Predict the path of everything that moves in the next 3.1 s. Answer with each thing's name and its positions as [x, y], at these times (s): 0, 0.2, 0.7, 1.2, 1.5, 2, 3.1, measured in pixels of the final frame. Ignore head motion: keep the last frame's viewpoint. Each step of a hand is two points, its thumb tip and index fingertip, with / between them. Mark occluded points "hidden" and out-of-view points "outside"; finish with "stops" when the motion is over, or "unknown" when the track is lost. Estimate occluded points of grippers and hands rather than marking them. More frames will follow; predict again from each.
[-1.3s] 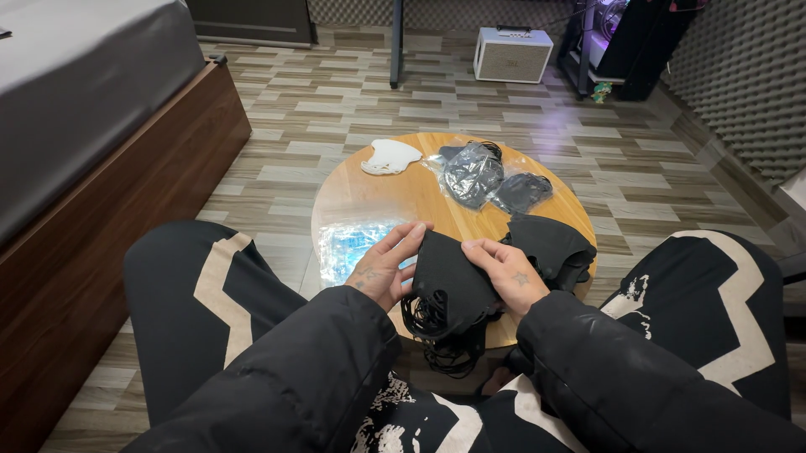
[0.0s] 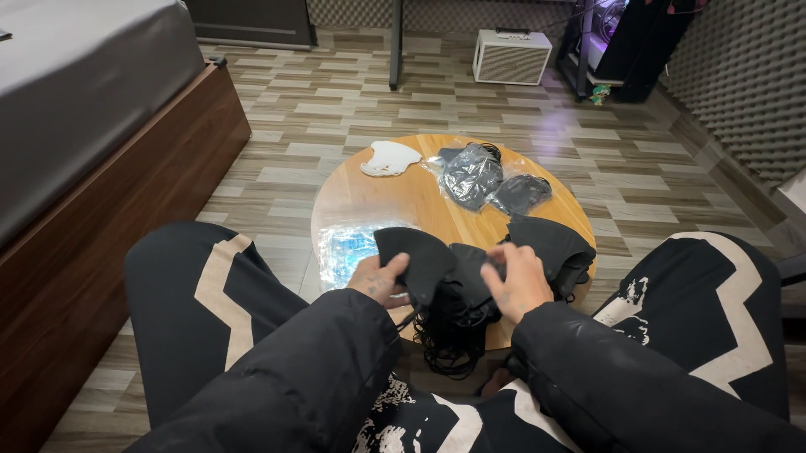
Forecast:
black face mask: [472, 272] [472, 272] [472, 272] [485, 267] [488, 267] [497, 257] [451, 263]
left hand: [411, 254]/[406, 262] [405, 252]/[401, 258] [405, 253]/[400, 257] [403, 254]/[398, 257] [403, 253]/[398, 257] [401, 252]/[397, 256] [417, 222]/[445, 256]
right hand: [485, 267]/[491, 259] [482, 293]/[497, 263] [486, 295]/[508, 257] [504, 268]/[514, 261] [509, 265]/[510, 256] [526, 246]/[524, 241] [462, 241]/[469, 237]

